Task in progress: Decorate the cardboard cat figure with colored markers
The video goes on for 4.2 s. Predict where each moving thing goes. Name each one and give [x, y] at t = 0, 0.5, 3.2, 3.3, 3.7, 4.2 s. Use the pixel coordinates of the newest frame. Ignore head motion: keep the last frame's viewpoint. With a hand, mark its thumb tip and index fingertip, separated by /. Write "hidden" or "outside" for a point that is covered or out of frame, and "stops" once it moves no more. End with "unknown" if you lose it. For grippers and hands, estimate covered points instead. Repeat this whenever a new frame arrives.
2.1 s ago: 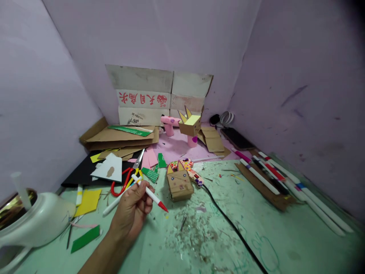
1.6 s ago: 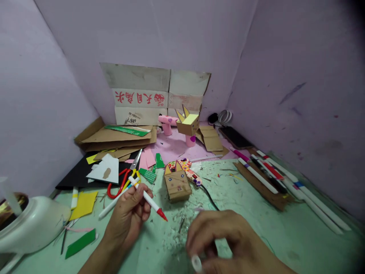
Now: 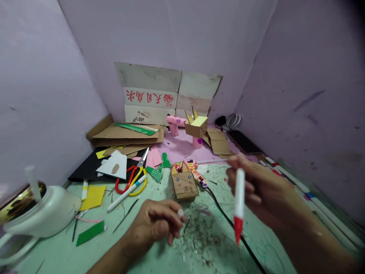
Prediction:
white marker with red tip: [240, 204] [216, 169] outside outside outside outside
small white marker cap: [181, 215] [161, 190] [164, 191] stops
left hand: [187, 224]/[201, 228] [174, 188]/[177, 195] [178, 189]/[180, 194] stops
right hand: [252, 155]/[252, 174] [243, 162]/[238, 163] outside outside outside outside

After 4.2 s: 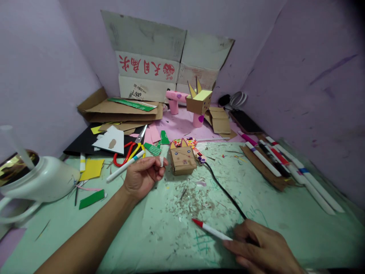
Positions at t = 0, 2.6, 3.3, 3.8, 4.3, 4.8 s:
white marker with red tip: [225, 238] hidden [215, 145] [207, 151] stops
small white marker cap: [161, 161] [160, 161] [159, 152] [170, 162] stops
left hand: [177, 160]/[178, 164] [175, 157]/[176, 165] [177, 158]/[177, 155] [187, 170]/[190, 169] [189, 171]/[193, 171] [189, 171]/[193, 170]

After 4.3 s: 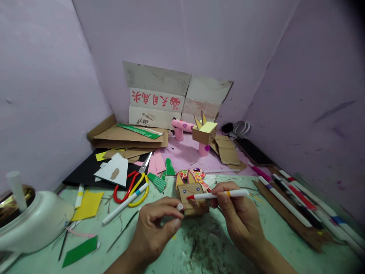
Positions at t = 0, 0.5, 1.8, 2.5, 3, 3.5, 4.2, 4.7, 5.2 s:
white marker with red tip: [218, 195] [218, 196] [218, 196] [230, 187] [228, 192] [225, 193] [225, 193] [227, 192] [224, 195]
right hand: [236, 192]/[230, 193] [238, 192]/[231, 194] [238, 193]/[231, 196] [250, 184]/[243, 190] [248, 187]/[240, 193] [244, 187]/[238, 194] [243, 188]/[237, 195] [245, 189]/[238, 195] [243, 191]/[236, 197]

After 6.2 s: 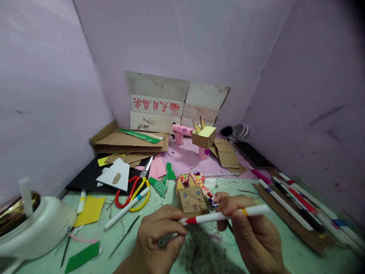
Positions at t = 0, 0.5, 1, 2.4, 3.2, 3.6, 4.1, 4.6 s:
white marker with red tip: [225, 215] [217, 212] [207, 214] [296, 183] hidden hidden hidden hidden
small white marker cap: [182, 222] [182, 218] [173, 216] hidden hidden hidden hidden hidden
cardboard cat head with drawn face: [192, 199] [192, 199] [192, 199] [192, 199] [186, 205] [180, 206] stops
left hand: [200, 232]/[210, 236] [198, 228]/[205, 227] [188, 213]/[189, 213] [176, 190]/[171, 190] [204, 218]/[201, 187] [195, 212]/[195, 185] [193, 213]/[195, 186] [198, 219]/[194, 187]
right hand: [252, 212]/[241, 215] [235, 207]/[229, 212] [229, 203]/[228, 215] [338, 202]/[319, 197] [224, 221]/[222, 182] [221, 223]/[223, 187] [222, 223]/[222, 189] [220, 224]/[218, 193]

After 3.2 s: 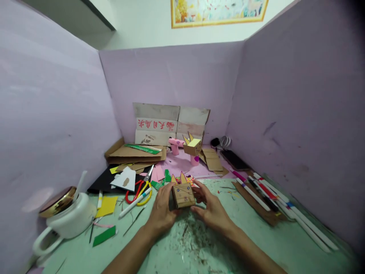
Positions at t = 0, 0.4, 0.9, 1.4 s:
left hand: [197, 206]/[194, 183] [191, 201]/[190, 181] [189, 203]/[189, 182] [193, 208]/[189, 183]
right hand: [210, 205]/[209, 178] [207, 204]/[208, 181] [207, 204]/[207, 182] [207, 206]/[206, 186]

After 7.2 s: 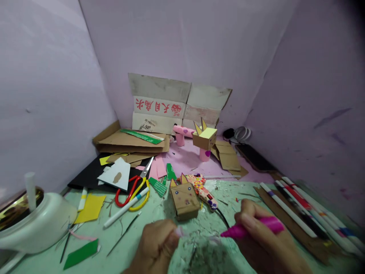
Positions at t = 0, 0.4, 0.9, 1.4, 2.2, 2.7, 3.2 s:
cardboard cat head with drawn face: [185, 200] [185, 200] [184, 201] [193, 211] stops
thick magenta marker: hidden [228, 206] [221, 191] [214, 209] [213, 214] stops
translucent pinkish marker cap: [180, 232] [171, 240] hidden hidden hidden hidden hidden
left hand: [196, 232]/[194, 249] [184, 240]/[184, 250] [194, 217]/[186, 181] [198, 228]/[200, 193] [196, 231]/[201, 194] stops

